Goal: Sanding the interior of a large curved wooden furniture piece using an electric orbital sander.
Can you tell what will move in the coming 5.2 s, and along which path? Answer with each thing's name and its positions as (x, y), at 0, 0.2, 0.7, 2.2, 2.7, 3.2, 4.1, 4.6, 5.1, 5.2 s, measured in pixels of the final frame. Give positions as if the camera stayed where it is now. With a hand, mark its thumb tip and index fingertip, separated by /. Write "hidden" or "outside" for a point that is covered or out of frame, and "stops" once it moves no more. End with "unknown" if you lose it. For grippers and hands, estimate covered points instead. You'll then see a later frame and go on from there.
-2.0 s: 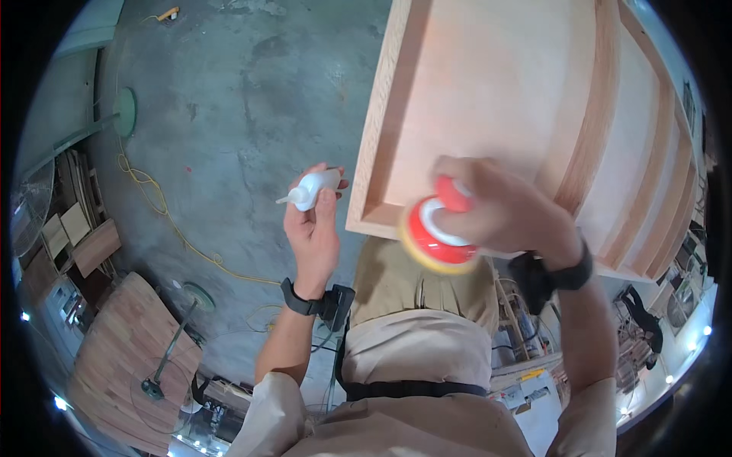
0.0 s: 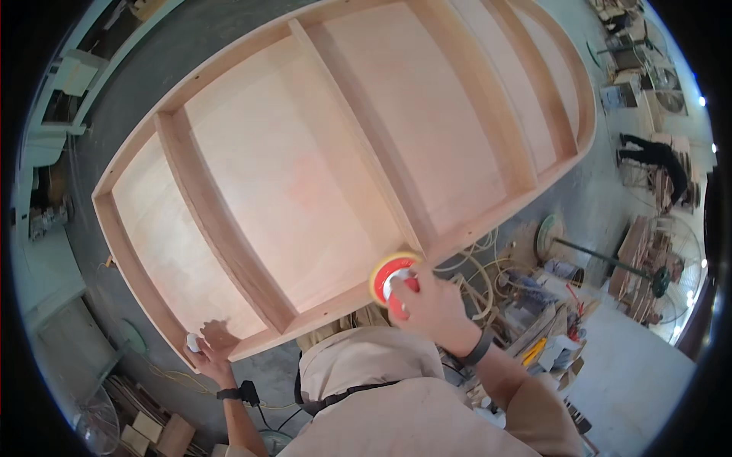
red and yellow orbital sander: (397, 282) (444, 246) (460, 231) (448, 232) (433, 269) (573, 176) (548, 188) (552, 179) (453, 227) (442, 235)
small white glue bottle: (193, 343) (209, 340) (230, 316) (227, 305) (293, 312) (441, 228) (413, 224) (327, 268) (339, 259) (342, 248)
left hand: (198, 342)/(194, 338) (212, 336)/(201, 330) (238, 311)/(229, 305) (234, 297)/(231, 297) (298, 304)/(280, 290) (442, 230)/(441, 216) (420, 223)/(409, 217) (335, 264)/(320, 261) (348, 252)/(330, 252) (349, 246)/(330, 245)
right hand: (407, 299)/(411, 272) (446, 259)/(449, 231) (459, 228)/(447, 207) (439, 225)/(428, 202) (442, 287)/(438, 266) (573, 181)/(581, 176) (546, 203)/(552, 183) (549, 191)/(550, 171) (445, 226)/(430, 216) (435, 233)/(421, 222)

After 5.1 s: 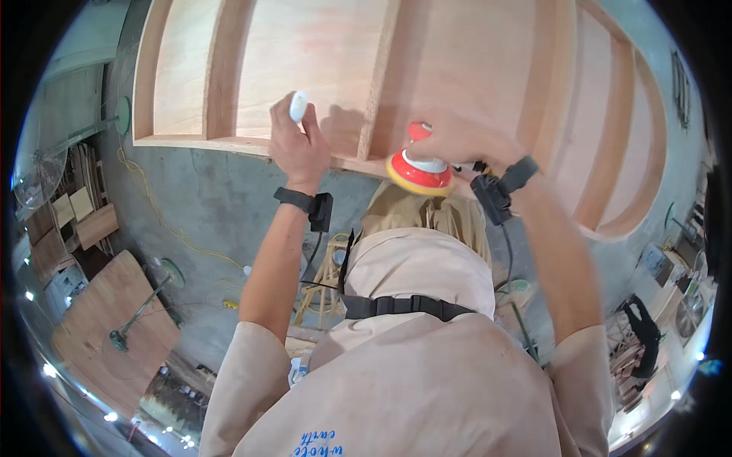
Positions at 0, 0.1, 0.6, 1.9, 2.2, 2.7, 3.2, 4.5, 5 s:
red and yellow orbital sander: (420, 163) (404, 161) (488, 205) (620, 229) (597, 246) (628, 234) (668, 117) (623, 25) (651, 77)
small white glue bottle: (297, 107) (309, 101) (305, 117) (516, 164) (539, 184) (555, 129) (538, 121) (570, 219) (578, 207)
pale yellow air hose: (463, 234) (463, 234) (463, 234) (463, 234) (622, 268) (635, 281) hidden hidden hidden
left hand: (309, 107)/(295, 96) (315, 104)/(301, 92) (317, 117)/(308, 100) (519, 167)/(519, 146) (530, 182)/(547, 163) (550, 135)/(557, 116) (532, 126)/(544, 107) (572, 217)/(564, 211) (580, 209)/(575, 201)
right hand: (411, 152)/(409, 138) (396, 150)/(395, 136) (475, 228)/(489, 204) (620, 236)/(627, 222) (591, 262)/(601, 246) (626, 241)/(634, 227) (671, 117)/(674, 110) (626, 22)/(616, 7) (655, 84)/(650, 69)

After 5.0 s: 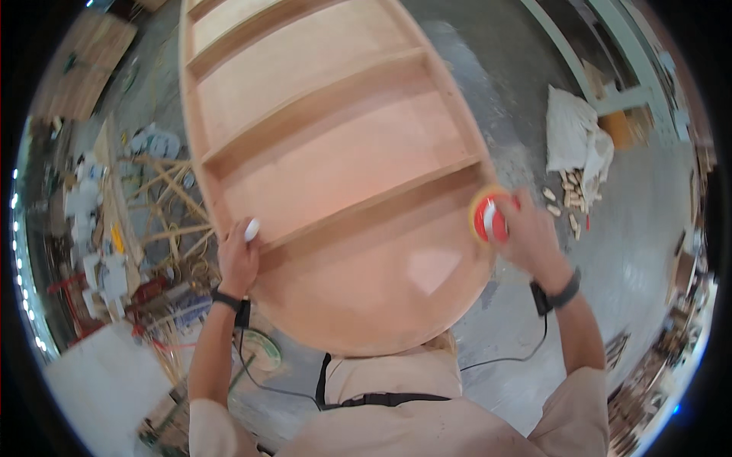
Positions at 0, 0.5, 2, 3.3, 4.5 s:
red and yellow orbital sander: (492, 217) (443, 307) (491, 328) (504, 308) (456, 20)
small white glue bottle: (252, 230) (264, 309) (260, 350) hidden (606, 188)
pale yellow air hose: hidden (284, 353) (284, 353) hidden (437, 46)
left hand: (253, 236)/(251, 220) (271, 311)/(260, 295) (268, 348)/(260, 344) (625, 166)/(628, 160) (601, 184)/(600, 195)
right hand: (495, 234)/(498, 206) (443, 318)/(452, 291) (489, 333)/(505, 317) (512, 318)/(499, 325) (457, 18)/(439, 14)

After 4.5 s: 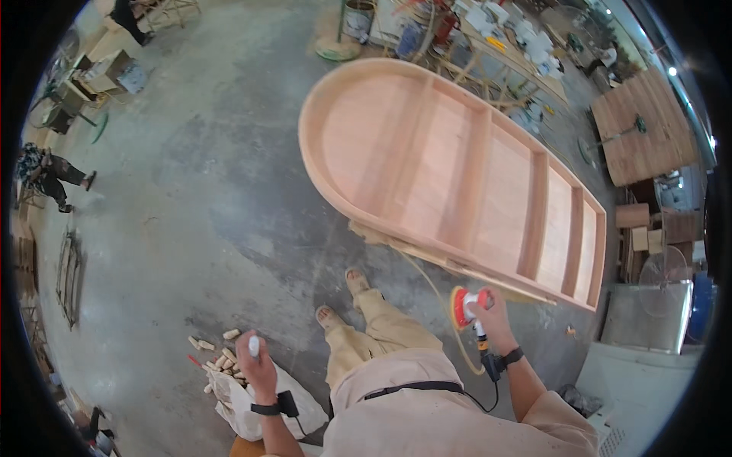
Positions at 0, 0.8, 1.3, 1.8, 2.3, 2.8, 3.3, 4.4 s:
red and yellow orbital sander: (469, 306) (462, 262) (503, 283) (404, 239) (419, 237) (440, 249) (444, 252) (385, 230)
small white glue bottle: (254, 346) (351, 218) (343, 211) (324, 191) (327, 194) (327, 193) (325, 194) (275, 210)
left hand: (262, 343)/(252, 334) (357, 224)/(353, 211) (349, 217)/(345, 206) (326, 196)/(328, 187) (329, 198)/(330, 187) (330, 196)/(329, 187) (325, 198)/(328, 187) (282, 214)/(277, 206)
right hand: (471, 307)/(479, 296) (451, 274)/(463, 265) (506, 281)/(510, 278) (403, 233)/(410, 219) (416, 228)/(424, 225) (440, 241)/(443, 235) (440, 244)/(448, 238) (380, 240)/(396, 223)

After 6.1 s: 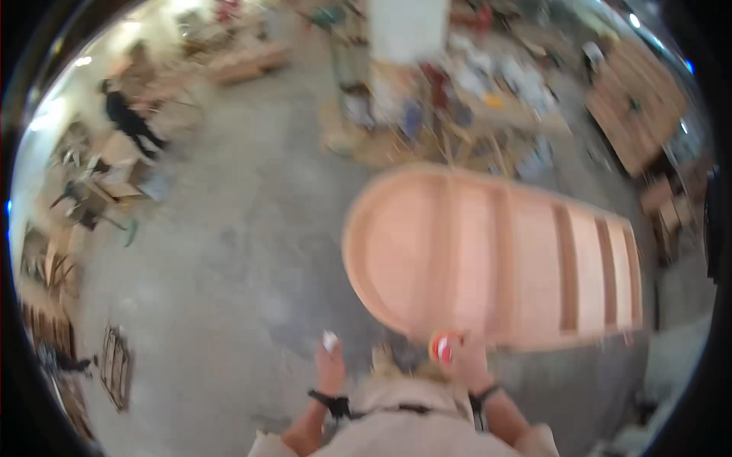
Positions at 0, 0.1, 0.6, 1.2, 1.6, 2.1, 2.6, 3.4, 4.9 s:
red and yellow orbital sander: (445, 348) (495, 354) (487, 356) (606, 354) (584, 350) (627, 348) (636, 340) (613, 338) (623, 347)
small white glue bottle: (329, 340) (339, 346) (416, 342) (518, 357) (539, 346) (545, 342) (558, 339) (541, 336) (587, 358)
pale yellow air hose: hidden hidden hidden hidden hidden (598, 367) (621, 365) stops
left hand: (344, 347)/(339, 343) (347, 347)/(345, 343) (422, 346)/(423, 334) (519, 359)/(522, 347) (541, 350)/(541, 344) (548, 344)/(544, 341) (565, 338)/(552, 336) (547, 335)/(537, 331) (585, 361)/(587, 356)
right hand: (441, 361)/(455, 342) (491, 359)/(507, 344) (482, 367)/(496, 356) (605, 354)/(609, 357) (580, 357)/(587, 350) (630, 347)/(630, 350) (635, 341)/(640, 338) (611, 335)/(607, 332) (623, 353)/(628, 340)

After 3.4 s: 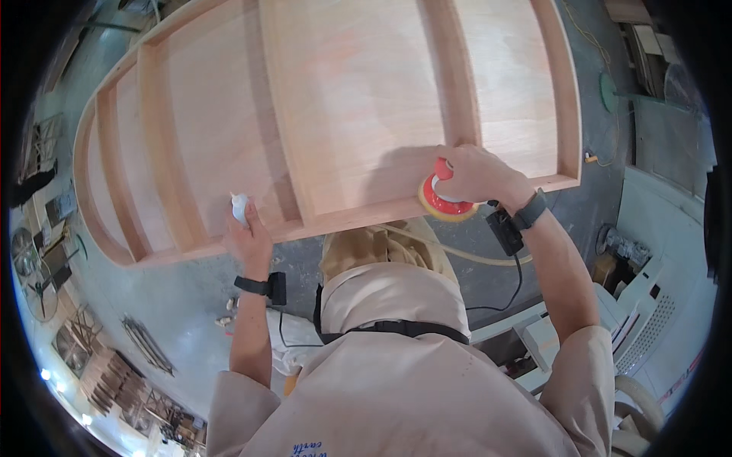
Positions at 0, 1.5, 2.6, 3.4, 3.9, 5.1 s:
red and yellow orbital sander: (446, 192) (470, 226) (456, 226) (350, 224) (358, 207) (267, 208)
small white glue bottle: (239, 208) (350, 242) (355, 241) (216, 210) (218, 211) (294, 300)
pale yellow air hose: (457, 252) (443, 263) (428, 275) (433, 265) (436, 258) (335, 302)
left hand: (248, 204)/(239, 198) (347, 247)/(345, 239) (350, 252)/(348, 239) (227, 210)/(219, 204) (222, 211)/(212, 209) (293, 303)/(299, 290)
right hand: (431, 187)/(434, 172) (469, 241)/(485, 212) (456, 236)/(471, 209) (357, 241)/(359, 211) (356, 201)/(355, 180) (287, 237)/(261, 188)

